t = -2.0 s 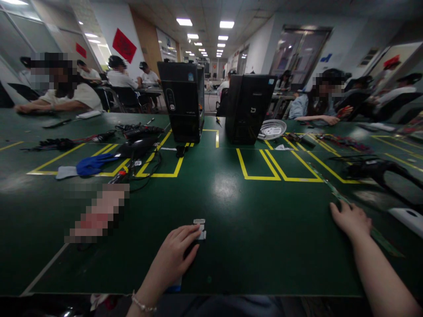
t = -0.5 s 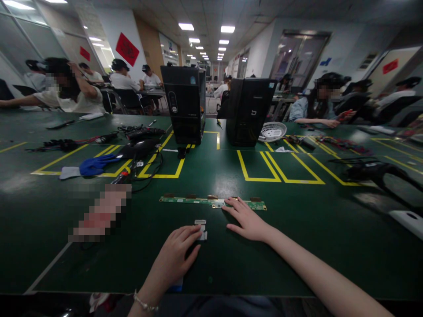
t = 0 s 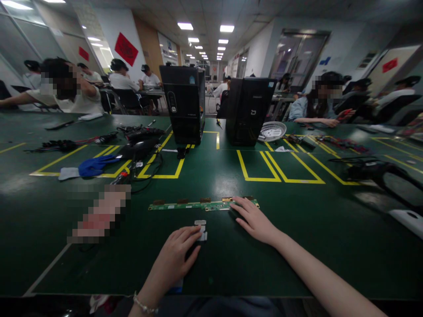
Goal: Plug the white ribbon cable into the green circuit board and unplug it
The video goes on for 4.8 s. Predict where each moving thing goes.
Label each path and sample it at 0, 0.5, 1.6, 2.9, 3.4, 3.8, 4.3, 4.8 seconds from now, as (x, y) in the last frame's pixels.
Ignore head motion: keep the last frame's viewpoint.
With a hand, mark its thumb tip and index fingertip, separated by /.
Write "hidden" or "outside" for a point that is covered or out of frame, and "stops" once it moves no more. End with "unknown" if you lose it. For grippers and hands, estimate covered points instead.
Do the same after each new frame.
long green circuit board: (204, 205) (204, 205) (205, 207) (207, 206) (207, 207) (207, 206) (207, 206) (219, 209)
white ribbon cable: (186, 243) (205, 240) (211, 235) (211, 235) (212, 235) (212, 237) (212, 237) (222, 242)
left hand: (196, 246)/(204, 234) (223, 249)/(226, 230) (233, 245)/(231, 223) (233, 247)/(230, 221) (231, 241)/(231, 219) (197, 238)/(201, 222) (189, 240)/(194, 227) (189, 240)/(193, 227)
right hand: (237, 220)/(229, 205) (240, 221)/(232, 207) (238, 227)/(231, 212) (238, 231)/(231, 212) (237, 230)/(231, 211) (238, 227)/(231, 211) (233, 241)/(223, 219) (245, 248)/(234, 225)

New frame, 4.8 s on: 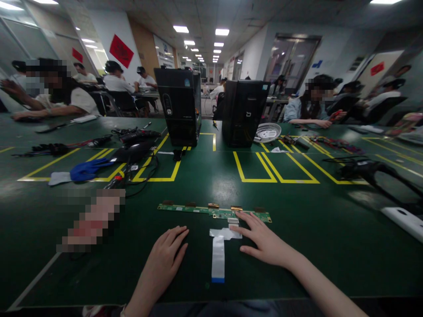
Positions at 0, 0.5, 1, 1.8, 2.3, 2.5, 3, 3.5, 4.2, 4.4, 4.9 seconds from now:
long green circuit board: (214, 212) (281, 219) (347, 227) (355, 215) (358, 216) (360, 217) (364, 223) stops
white ribbon cable: (219, 245) (267, 237) (322, 224) (331, 210) (332, 213) (332, 215) (328, 216) (242, 230) (196, 242) stops
right hand: (242, 250)/(231, 228) (291, 257)/(285, 236) (341, 249)/(348, 238) (351, 228)/(358, 226) unknown

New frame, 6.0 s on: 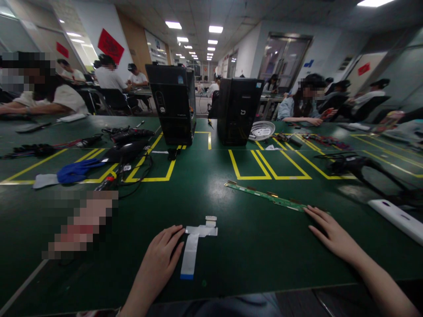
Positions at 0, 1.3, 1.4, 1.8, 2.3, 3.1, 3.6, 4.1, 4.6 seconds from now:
long green circuit board: (276, 199) (198, 203) (198, 203) (199, 203) (199, 208) stops
white ribbon cable: (192, 241) (194, 241) (195, 242) (203, 238) stops
left hand: (181, 243)/(185, 230) (197, 239)/(206, 228) (204, 240)/(210, 227) (218, 241)/(221, 226) (225, 239)/(224, 223) (226, 242)/(221, 222) (225, 240)/(221, 221) (219, 236)/(222, 222) (221, 234)/(223, 219)
right hand: (309, 226)/(303, 209) (229, 211)/(223, 202) (229, 213)/(223, 204) (229, 221)/(223, 206) (229, 228)/(223, 212) stops

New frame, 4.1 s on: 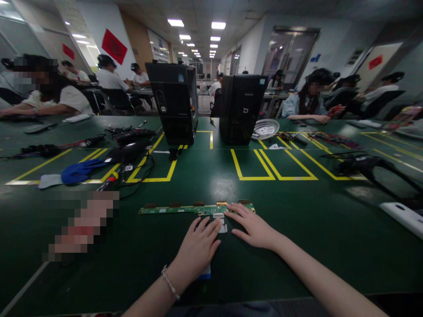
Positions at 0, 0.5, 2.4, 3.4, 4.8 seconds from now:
long green circuit board: (197, 210) (197, 211) (265, 214) (355, 212) (356, 208)
white ribbon cable: (205, 238) (205, 238) (262, 239) (330, 205) (331, 204)
left hand: (220, 239)/(223, 225) (222, 237)/(224, 222) (183, 243)/(186, 228) stops

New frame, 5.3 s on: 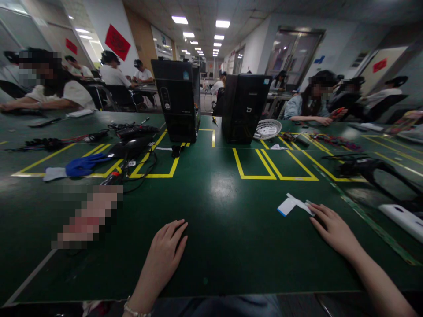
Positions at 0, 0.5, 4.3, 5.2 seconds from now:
long green circuit board: (362, 214) (362, 214) (303, 198) (223, 195)
white ribbon cable: (291, 203) (223, 229) (195, 242) (195, 242)
right hand: (312, 218)/(307, 206) (246, 227)/(233, 217) (344, 212)/(346, 207) (254, 206)/(257, 191)

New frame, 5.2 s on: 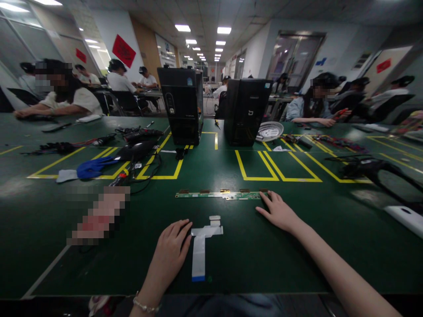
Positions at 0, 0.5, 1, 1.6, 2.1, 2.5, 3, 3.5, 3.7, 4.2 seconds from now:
long green circuit board: (226, 195) (204, 199) (202, 199) (200, 201) (199, 204) (199, 204) (199, 204) (199, 204) (199, 204) hidden
white ribbon cable: (200, 241) (200, 241) (200, 241) (200, 241) (201, 239) (205, 234) stops
left hand: (189, 235)/(192, 223) (189, 236)/(192, 223) (189, 236)/(192, 224) (191, 236)/(195, 224) (218, 243)/(223, 226) (226, 240)/(227, 223) (229, 238)/(227, 220) (230, 238)/(227, 219) (229, 238)/(227, 219) (225, 235)/(226, 218)
right hand: (257, 206)/(260, 192) (239, 211)/(240, 194) (232, 216)/(227, 201) unknown

